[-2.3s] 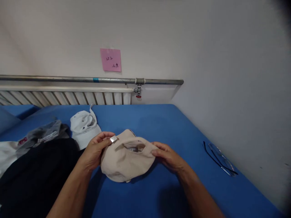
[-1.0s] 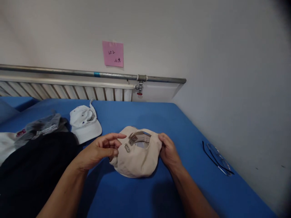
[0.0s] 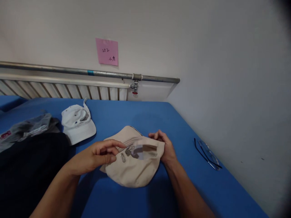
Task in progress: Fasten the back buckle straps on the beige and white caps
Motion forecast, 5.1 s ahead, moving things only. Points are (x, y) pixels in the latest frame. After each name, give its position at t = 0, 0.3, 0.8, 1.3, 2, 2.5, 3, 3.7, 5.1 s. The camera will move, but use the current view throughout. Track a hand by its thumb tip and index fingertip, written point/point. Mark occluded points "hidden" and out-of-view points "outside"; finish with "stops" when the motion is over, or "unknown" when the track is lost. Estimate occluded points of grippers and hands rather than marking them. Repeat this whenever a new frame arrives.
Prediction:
beige baseball cap: (133, 157) (132, 165) (132, 168) (137, 157) (136, 156) stops
left hand: (118, 158)/(125, 148) (117, 169)/(124, 166) (122, 174)/(130, 173) (112, 160)/(119, 151) (121, 160)/(119, 163) (121, 160)/(122, 160) (122, 156)/(124, 155) (122, 159)/(124, 158) (126, 157)/(127, 154)
right hand: (157, 131)/(157, 140) (147, 135)/(145, 140) (141, 143)/(134, 133) (155, 136)/(152, 135) (140, 170)/(138, 171) (153, 155)/(147, 154) (152, 152)/(145, 154) (153, 149)/(147, 153) (139, 152)/(136, 147)

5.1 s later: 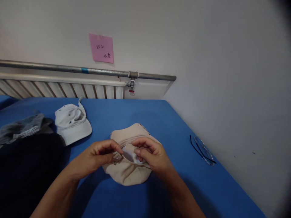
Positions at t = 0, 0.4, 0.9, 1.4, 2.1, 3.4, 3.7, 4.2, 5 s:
left hand: (120, 157)/(122, 153) (121, 160)/(123, 153) (121, 163)/(118, 158) (121, 167)/(119, 161) (122, 164)/(121, 160) (125, 161)/(122, 159) (123, 159)/(121, 158) (123, 161)/(120, 160) (125, 166)/(122, 164)
right hand: (135, 150)/(131, 145) (135, 151)/(134, 150) (135, 156)/(135, 154) (132, 163)/(130, 160) (128, 163)/(127, 160) (132, 164)/(128, 162) (141, 158)/(132, 154) (138, 166)/(130, 160) (130, 169)/(131, 163)

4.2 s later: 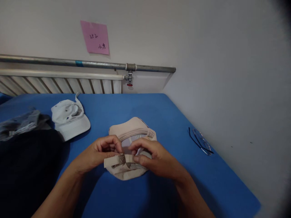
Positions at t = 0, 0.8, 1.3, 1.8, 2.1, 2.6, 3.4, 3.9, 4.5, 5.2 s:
left hand: (122, 154)/(119, 153) (123, 158)/(121, 157) (125, 155)/(120, 153) (120, 158)/(124, 149) (119, 148)/(125, 144) (125, 156)/(124, 147) (125, 162)/(127, 149) (127, 157)/(128, 150) (124, 155)/(125, 153) (125, 156)/(123, 154)
right hand: (137, 158)/(129, 153) (129, 162)/(130, 156) (125, 164)/(125, 155) (128, 161)/(129, 153) (128, 162)/(124, 157) (123, 158)/(130, 163) (123, 155)/(130, 162) (125, 154)/(132, 159) (127, 148)/(132, 157) (122, 154)/(120, 149)

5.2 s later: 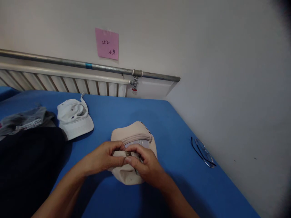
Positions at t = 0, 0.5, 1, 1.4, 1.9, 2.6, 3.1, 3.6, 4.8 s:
left hand: (130, 161)/(126, 158) (128, 164)/(122, 159) (127, 160)/(124, 160) (129, 163)/(124, 164) (129, 162)/(122, 166) (127, 165)/(125, 162) (128, 154)/(126, 157) (131, 154)/(124, 156) (130, 163)/(127, 163)
right hand: (126, 158)/(124, 153) (126, 157)/(124, 154) (124, 161)/(126, 157) (127, 157)/(134, 166) (129, 157)/(132, 166) (127, 163)/(124, 153) (135, 154)/(131, 148) (133, 155)/(129, 148) (131, 156)/(137, 162)

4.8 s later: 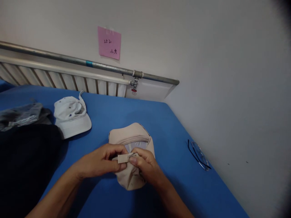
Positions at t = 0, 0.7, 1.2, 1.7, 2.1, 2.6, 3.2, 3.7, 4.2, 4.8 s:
left hand: (128, 164)/(125, 165) (125, 167)/(128, 161) (126, 155)/(118, 157) (127, 151)/(117, 153) (127, 155)/(117, 157) (125, 160)/(119, 160) (131, 165)/(126, 167) (130, 166)/(127, 161) (131, 162)/(128, 155) (134, 163)/(134, 152)
right hand: (130, 157)/(135, 164) (125, 166)/(122, 153) (126, 164)/(127, 154) (128, 158)/(128, 151) (128, 156)/(129, 152) (127, 163)/(124, 154) (136, 157)/(138, 157) (130, 164)/(131, 164) (139, 159)/(142, 163) (138, 163)/(142, 163)

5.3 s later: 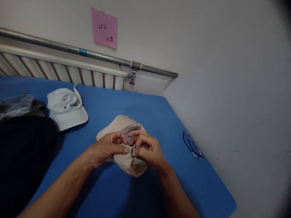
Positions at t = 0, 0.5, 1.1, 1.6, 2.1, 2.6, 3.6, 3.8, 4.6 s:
left hand: (130, 150)/(124, 143) (131, 150)/(125, 144) (130, 150)/(124, 144) (130, 153)/(124, 146) (130, 151)/(125, 146) (130, 150)/(123, 145) (129, 149)/(124, 143) (130, 150)/(125, 144) (126, 147)/(124, 149)
right hand: (134, 152)/(140, 153) (134, 152)/(137, 153) (128, 149)/(133, 149) (126, 147)/(130, 149) (131, 151)/(130, 148) (133, 149)/(130, 147) (130, 148)/(128, 144) (130, 149)/(127, 147) (144, 146)/(133, 140)

